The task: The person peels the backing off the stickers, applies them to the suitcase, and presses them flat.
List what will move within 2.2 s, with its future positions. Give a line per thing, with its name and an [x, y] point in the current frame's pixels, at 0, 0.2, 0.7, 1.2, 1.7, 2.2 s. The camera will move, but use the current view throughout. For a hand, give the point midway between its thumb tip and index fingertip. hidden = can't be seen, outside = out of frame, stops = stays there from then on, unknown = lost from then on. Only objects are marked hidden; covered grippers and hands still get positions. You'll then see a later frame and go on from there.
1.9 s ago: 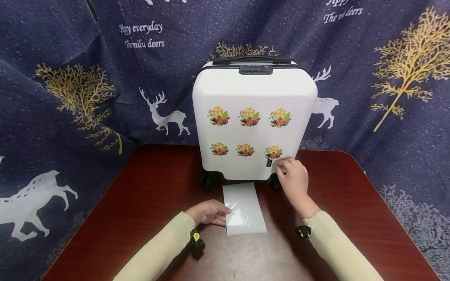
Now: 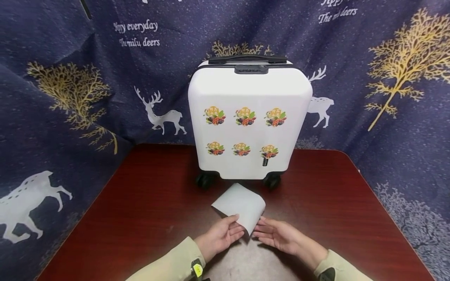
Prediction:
left hand: [240, 218] [243, 220] [221, 210] [214, 204] [212, 211] [211, 212]
right hand: [257, 222] [255, 223] [260, 216] [262, 212] [264, 213] [265, 215]

